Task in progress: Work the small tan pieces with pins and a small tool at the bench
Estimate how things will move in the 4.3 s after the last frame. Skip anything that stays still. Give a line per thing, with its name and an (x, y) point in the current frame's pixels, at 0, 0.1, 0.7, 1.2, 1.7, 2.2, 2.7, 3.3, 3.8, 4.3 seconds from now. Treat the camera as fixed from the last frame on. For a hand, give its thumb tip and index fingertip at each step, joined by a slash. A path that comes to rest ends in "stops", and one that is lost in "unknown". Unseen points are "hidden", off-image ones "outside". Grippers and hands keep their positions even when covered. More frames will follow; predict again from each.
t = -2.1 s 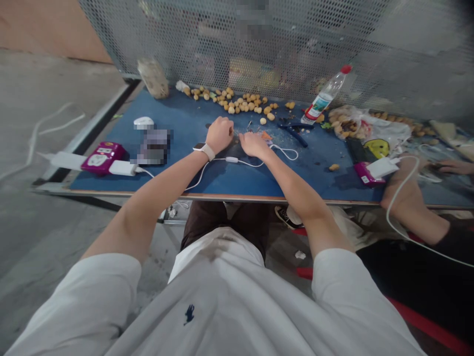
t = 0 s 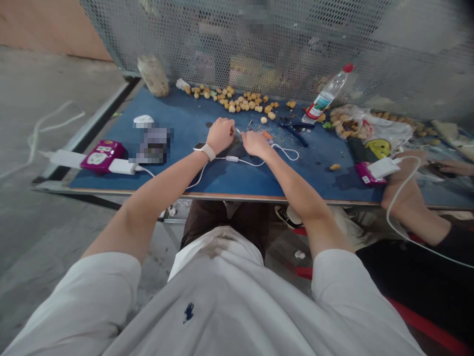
small tan gourd: (232, 131) (231, 131) (229, 132) (229, 132) (236, 134) hidden hidden hidden (223, 122) (228, 128)
small black-handled tool: (240, 133) (240, 132) (244, 132) (244, 133) (257, 129) (257, 131) (257, 132) (255, 134) (255, 132) hidden
left hand: (228, 132)/(233, 134) (228, 131)/(232, 132) (232, 133)/(230, 120) (231, 134)/(228, 122) (233, 136)/(238, 140) (241, 159)/(233, 162) (236, 143)/(238, 140) (227, 127)/(225, 128) (227, 126)/(229, 118) (224, 130)/(229, 124)
right hand: (238, 133)/(242, 141) (241, 131)/(243, 141) (237, 132)/(241, 134) (236, 131)/(241, 138) (248, 129)/(253, 131) (250, 132)/(254, 135) (250, 136)/(255, 135) (249, 137)/(254, 134) (245, 130)/(250, 127) (234, 142)/(235, 141)

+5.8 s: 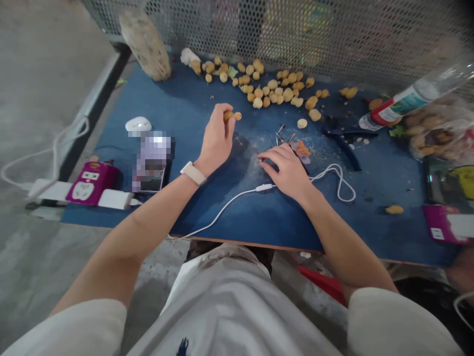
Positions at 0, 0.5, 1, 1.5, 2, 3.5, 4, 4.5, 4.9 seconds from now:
small tan gourd: (232, 116) (221, 112) (222, 113) (211, 117) (237, 121) (262, 150) (257, 154) (257, 156) (258, 151)
left hand: (238, 115)/(234, 112) (222, 103)/(220, 107) (219, 107)/(221, 108) (210, 106)/(210, 112) (239, 123)/(236, 117) (265, 138)/(256, 147) (257, 141)/(256, 146) (258, 142)/(256, 148) (262, 135)/(259, 140)
right hand: (258, 161)/(250, 161) (258, 166)/(249, 166) (258, 169)/(248, 166) (260, 166)/(249, 167) (262, 155)/(257, 153) (258, 157)/(263, 157) (250, 163)/(263, 161) (250, 159)/(258, 161) (251, 157)/(259, 158)

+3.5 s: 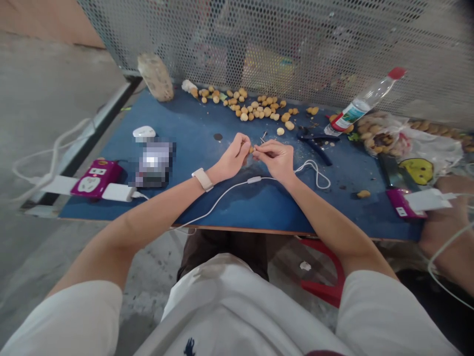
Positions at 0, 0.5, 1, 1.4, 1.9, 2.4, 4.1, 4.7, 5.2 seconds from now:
left hand: (252, 138)/(246, 149) (246, 145)/(246, 149) (247, 146)/(246, 150) (250, 140)/(248, 144) stops
right hand: (247, 152)/(252, 155) (241, 158)/(252, 160) (241, 159)/(248, 164) (242, 154)/(249, 158) (241, 155)/(245, 160) (241, 153)/(244, 162) (240, 154)/(247, 160) (243, 154)/(246, 155) (243, 152)/(247, 153)

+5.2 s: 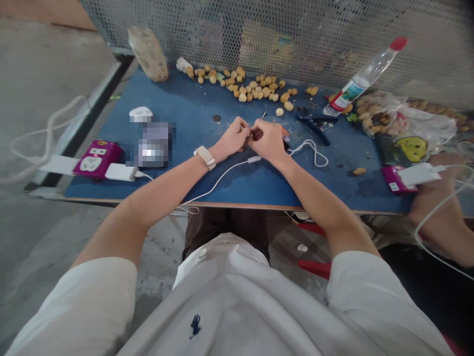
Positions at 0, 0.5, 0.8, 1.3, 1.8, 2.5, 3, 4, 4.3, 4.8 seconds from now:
small tan gourd: (249, 133) (247, 127) (248, 128) (249, 133) (248, 135) (243, 130) (243, 128) (246, 126) stops
left hand: (251, 130)/(247, 126) (251, 125)/(245, 122) (251, 125)/(246, 124) (255, 122)/(248, 128) (253, 121)/(250, 125) (250, 114)/(247, 121) (247, 108)/(247, 120) (255, 114)/(249, 121) (250, 118)/(247, 121) (255, 118)/(248, 120)
right hand: (241, 134)/(245, 135) (237, 127)/(242, 124) (240, 126)/(245, 127) (241, 137)/(245, 139) (242, 135)/(246, 137) (241, 132)/(240, 126) (239, 127)/(236, 122) (243, 120)/(242, 122) (244, 123)/(243, 123) (241, 124)/(244, 124)

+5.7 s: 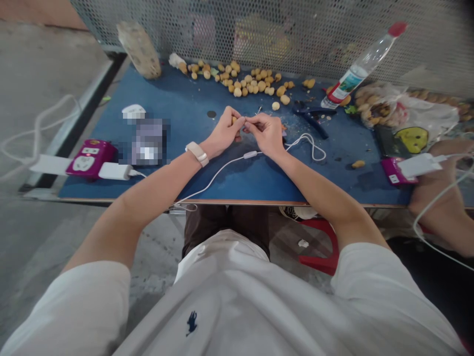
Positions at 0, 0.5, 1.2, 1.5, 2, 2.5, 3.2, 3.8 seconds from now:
left hand: (245, 115)/(239, 117) (251, 106)/(237, 118) (247, 107)/(236, 119) (251, 102)/(239, 116) (241, 106)/(235, 127) (244, 116)/(234, 123) (232, 116)/(223, 114) unknown
right hand: (235, 121)/(239, 122) (237, 120)/(241, 125) (235, 122)/(240, 125) (240, 118)/(243, 120) (247, 121)/(242, 135) (235, 129)/(247, 139) (250, 114)/(253, 128) (243, 122)/(249, 129)

